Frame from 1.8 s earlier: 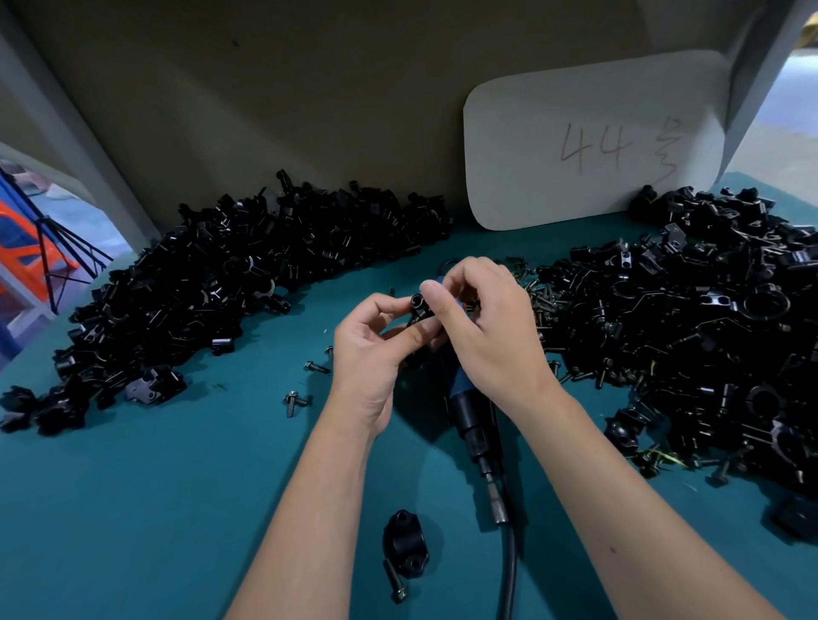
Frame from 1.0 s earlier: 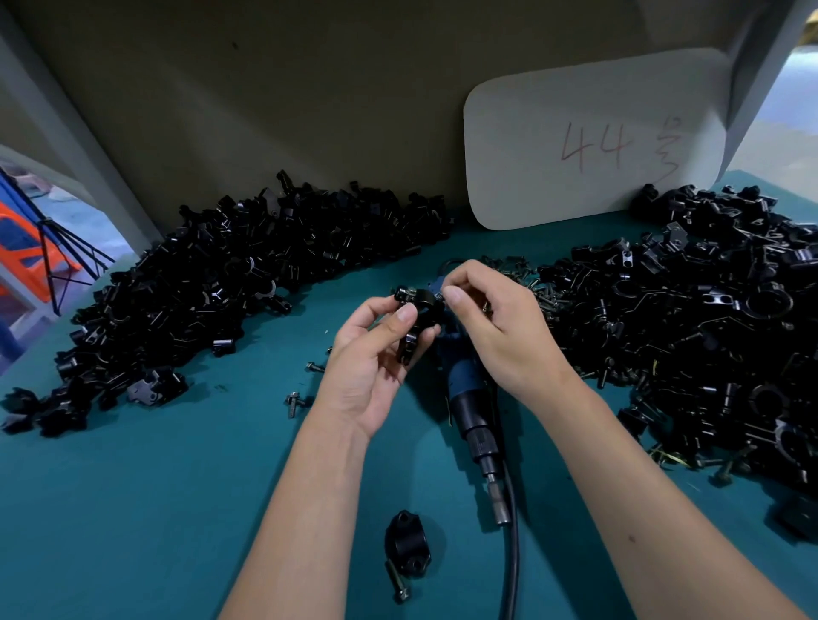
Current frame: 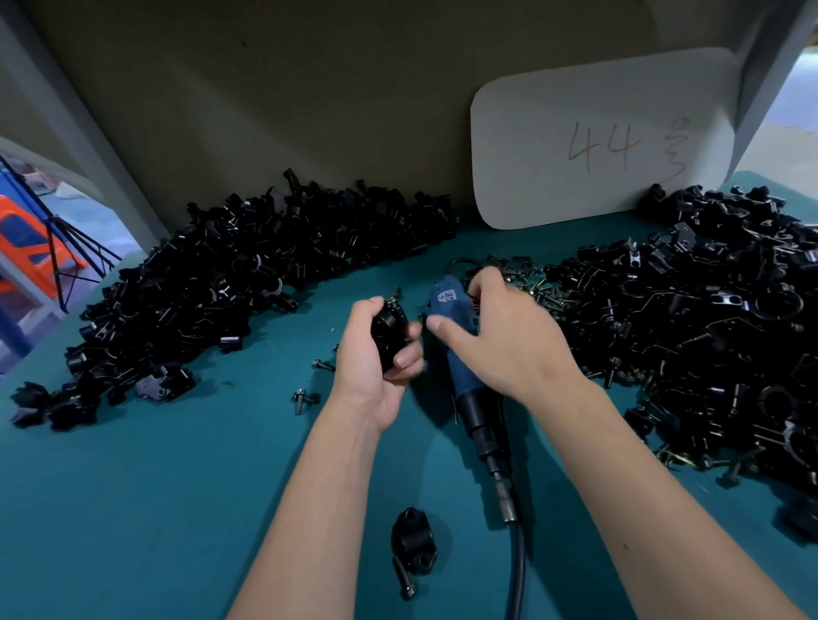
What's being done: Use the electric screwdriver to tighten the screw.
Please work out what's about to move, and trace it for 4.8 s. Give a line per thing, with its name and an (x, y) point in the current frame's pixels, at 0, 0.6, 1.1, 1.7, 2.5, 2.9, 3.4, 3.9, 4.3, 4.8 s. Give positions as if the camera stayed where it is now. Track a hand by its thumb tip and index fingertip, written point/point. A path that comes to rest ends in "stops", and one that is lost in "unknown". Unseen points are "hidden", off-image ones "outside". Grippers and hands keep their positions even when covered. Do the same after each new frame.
blue electric screwdriver: (469, 378) (535, 281) (548, 304) (577, 268) (606, 249) (605, 250) (603, 243) (616, 236) (638, 258) (639, 260)
black ring clamp with screws: (390, 330) (408, 369) (407, 380) (407, 385) (411, 386) (412, 386) (409, 389) (421, 380) (400, 336) (426, 345)
left hand: (382, 299)/(394, 321) (425, 343)/(414, 355) (425, 360)/(409, 371) (426, 366)/(412, 373) (428, 368)/(417, 375) (430, 365)/(416, 373) (438, 367)/(419, 384) (439, 358)/(423, 372) (429, 334)/(408, 349) (456, 347)/(421, 360)
right hand: (434, 316)/(474, 299) (539, 214)/(519, 246) (526, 223)/(532, 260) (567, 200)/(571, 231) (568, 224)/(587, 236) (568, 225)/(587, 241) (568, 217)/(587, 233) (577, 208)/(597, 228) (649, 190)/(636, 217) (653, 195)/(619, 229)

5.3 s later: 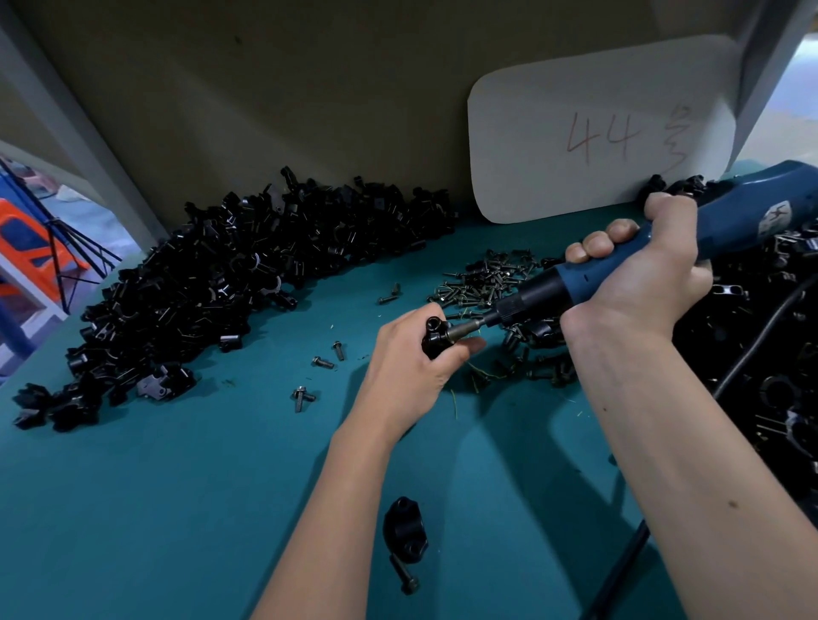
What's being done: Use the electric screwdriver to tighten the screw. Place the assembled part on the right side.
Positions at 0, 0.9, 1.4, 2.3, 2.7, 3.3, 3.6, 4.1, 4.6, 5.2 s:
blue electric screwdriver: (645, 249) (646, 251) (645, 252) (650, 254) (544, 264) (450, 366) (464, 359) stops
black ring clamp with screws: (436, 337) (437, 338) (439, 337) (428, 318) (355, 324) (372, 313) (476, 289) (726, 244) (678, 181) hidden
left hand: (480, 340)/(430, 349) (484, 338)/(433, 349) (485, 337)/(435, 348) (465, 306)/(416, 329) (342, 303)/(355, 324) (349, 285)/(369, 301) (451, 258)/(460, 295) (696, 271)/(688, 300) (632, 259)/(636, 275) (370, 279)/(380, 275)
right hand: (629, 204)/(646, 223) (622, 209)/(640, 226) (625, 209)/(643, 223) (640, 205)/(650, 228) (515, 223)/(541, 225) (419, 316)/(446, 288) (473, 259)/(479, 279) (700, 249)/(745, 250) (679, 188)/(689, 195) (395, 254)/(384, 256)

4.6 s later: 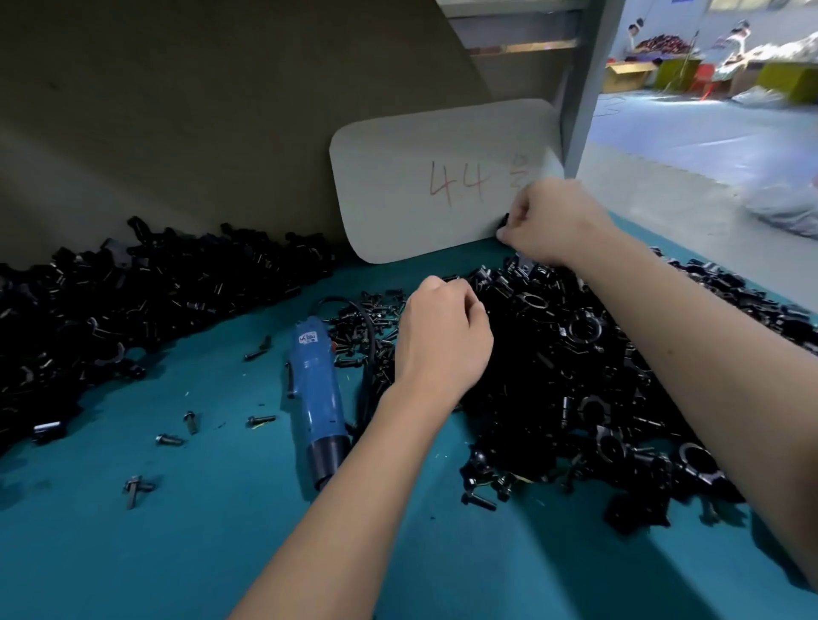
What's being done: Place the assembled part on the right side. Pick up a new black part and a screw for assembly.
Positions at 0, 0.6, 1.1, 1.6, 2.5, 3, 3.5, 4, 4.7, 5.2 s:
black clamp half: hidden hidden (186, 329) (220, 351) (395, 254) (502, 241) (473, 236) (355, 246) (255, 364) (267, 358)
black clamp half with socket: hidden hidden hidden hidden hidden hidden hidden (396, 250) (309, 305) (292, 345)
left hand: (470, 300)/(477, 314) (225, 338)/(238, 333) (151, 361)/(169, 352) (198, 377)/(219, 334) (392, 250)/(406, 248) (495, 237)/(510, 234) (468, 231)/(478, 231) (356, 243)/(347, 240) (275, 369)/(242, 345) (287, 372)/(268, 345)
right hand: (507, 233)/(515, 238) (256, 308)/(245, 310) (212, 340)/(184, 318) (236, 362)/(226, 345) (427, 216)/(433, 225) (533, 239)/(560, 201) (477, 267)/(481, 259) (386, 269)/(392, 265) (300, 328)/(308, 298) (293, 368)/(287, 330)

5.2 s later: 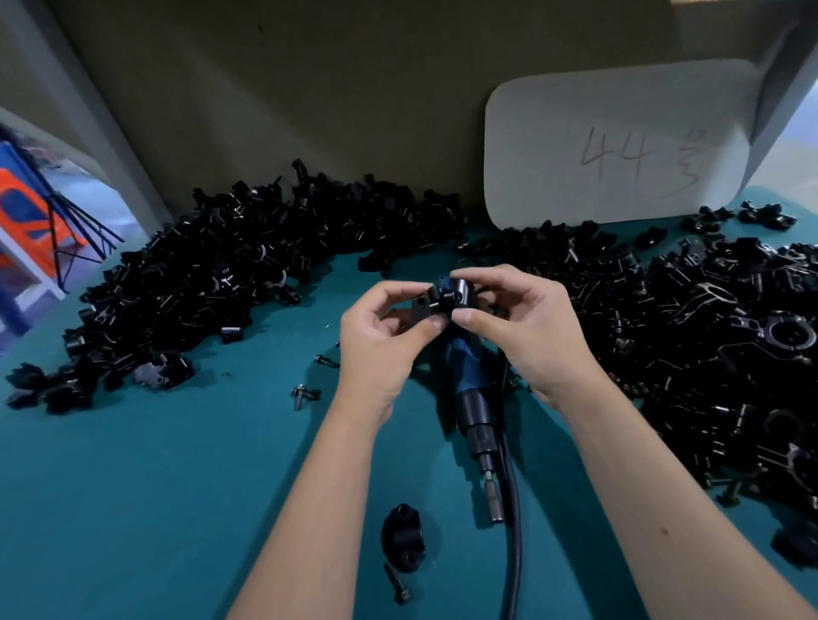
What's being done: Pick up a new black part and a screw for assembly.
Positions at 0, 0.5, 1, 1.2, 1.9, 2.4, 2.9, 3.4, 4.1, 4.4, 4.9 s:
black clamp half: (428, 303) (451, 319) (434, 308) (430, 313) (438, 307) (457, 307) (441, 309) (442, 309) (458, 310) stops
black clamp half with socket: (456, 294) (473, 312) (450, 302) (442, 304) (446, 298) (463, 299) (445, 299) (446, 299) (457, 302) stops
left hand: (444, 319)/(430, 291) (474, 338)/(462, 301) (450, 315)/(441, 289) (438, 306)/(440, 292) (440, 309)/(438, 291) (462, 311)/(464, 295) (442, 306)/(429, 295) (443, 307)/(433, 298) (460, 323)/(454, 297) (463, 323)/(455, 295) (471, 324)/(460, 302)
right hand: (453, 316)/(455, 279) (477, 271)/(478, 302) (462, 304)/(441, 286) (448, 311)/(443, 296) (455, 322)/(450, 292) (473, 324)/(469, 294) (526, 400)/(524, 382) (506, 383)/(514, 379) (483, 304)/(474, 289) (481, 305)/(474, 291) (465, 296)/(480, 314)

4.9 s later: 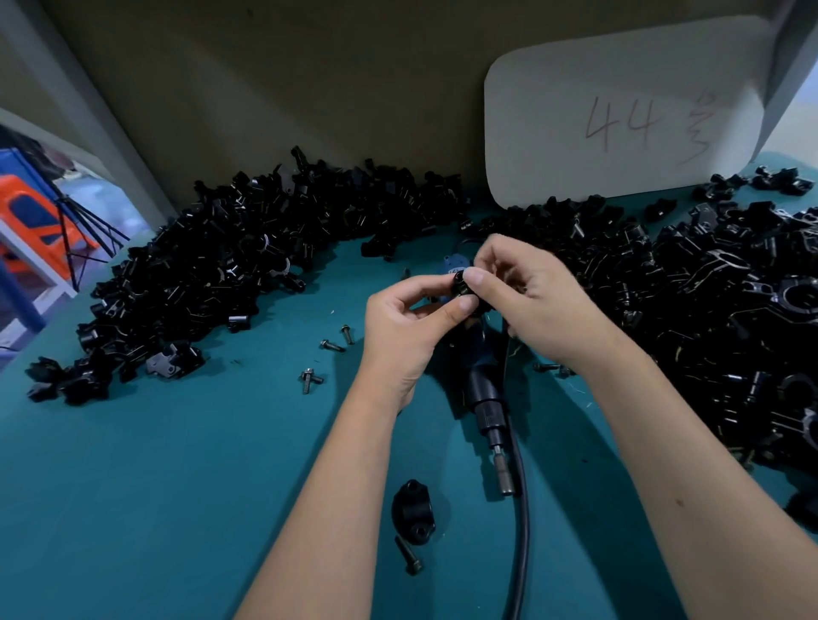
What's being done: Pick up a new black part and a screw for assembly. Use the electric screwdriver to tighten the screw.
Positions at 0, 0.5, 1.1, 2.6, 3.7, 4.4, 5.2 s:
blue electric screwdriver: (479, 359) (479, 359) (479, 359) (479, 359) (479, 359) (479, 359) (473, 325)
black clamp half: (464, 288) (462, 286) (432, 287) (425, 289) (428, 287) (434, 284) (383, 300)
black clamp half with socket: (464, 281) (462, 280) (432, 281) (423, 282) (427, 278) (433, 276) (387, 290)
small metal screw: (468, 275) hidden hidden (415, 274) (418, 268) (429, 265) (392, 275)
left hand: (474, 301)/(463, 280) (471, 301)/(463, 277) (444, 304)/(434, 279) (441, 306)/(429, 284) (448, 298)/(441, 275) (451, 303)/(445, 277) (381, 275)/(388, 300)
right hand: (467, 273)/(483, 291) (470, 270)/(481, 290) (433, 247)/(471, 306) (458, 278)/(452, 273) (453, 264)/(446, 261) (438, 270)/(477, 284) (441, 284)/(468, 291)

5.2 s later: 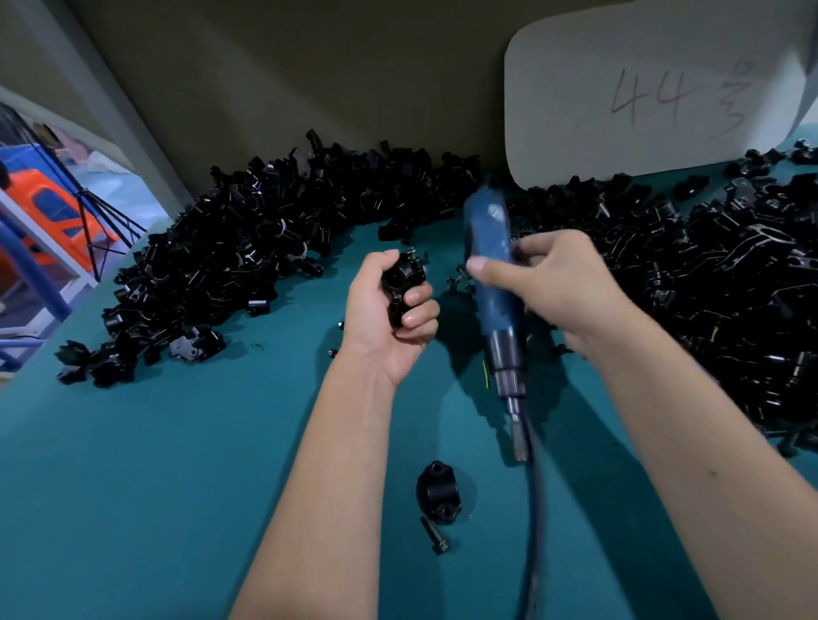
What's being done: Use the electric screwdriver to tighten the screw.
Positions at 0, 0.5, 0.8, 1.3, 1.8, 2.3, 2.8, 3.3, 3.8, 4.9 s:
blue electric screwdriver: (498, 304) (597, 224) (658, 203) (649, 211) (646, 210) (648, 209) (642, 200) (652, 203) (675, 208) (672, 204)
black clamp half: (404, 281) (422, 306) (433, 330) (440, 334) (441, 334) (442, 334) (442, 336) (448, 331) (458, 325) (446, 315)
black clamp half with socket: (408, 271) (429, 301) (438, 328) (444, 333) (445, 332) (446, 333) (446, 334) (450, 331) (467, 330) (452, 315)
small metal screw: (413, 256) (437, 291) (452, 325) hidden hidden hidden hidden hidden hidden hidden
left hand: (401, 256)/(409, 281) (428, 281)/(415, 302) (446, 314)/(425, 325) (454, 316)/(434, 328) (455, 315)/(435, 324) (456, 315)/(437, 324) (457, 321)/(439, 332) (461, 308)/(447, 332) (460, 272)/(450, 326) (460, 270)/(443, 315)
right hand: (463, 264)/(491, 272) (590, 154)/(593, 180) (646, 139)/(659, 168) (618, 179)/(643, 188) (615, 180)/(641, 189) (614, 182)/(638, 189) (611, 177)/(636, 181) (625, 169)/(644, 180) (668, 149)/(679, 168) (645, 167)/(661, 180)

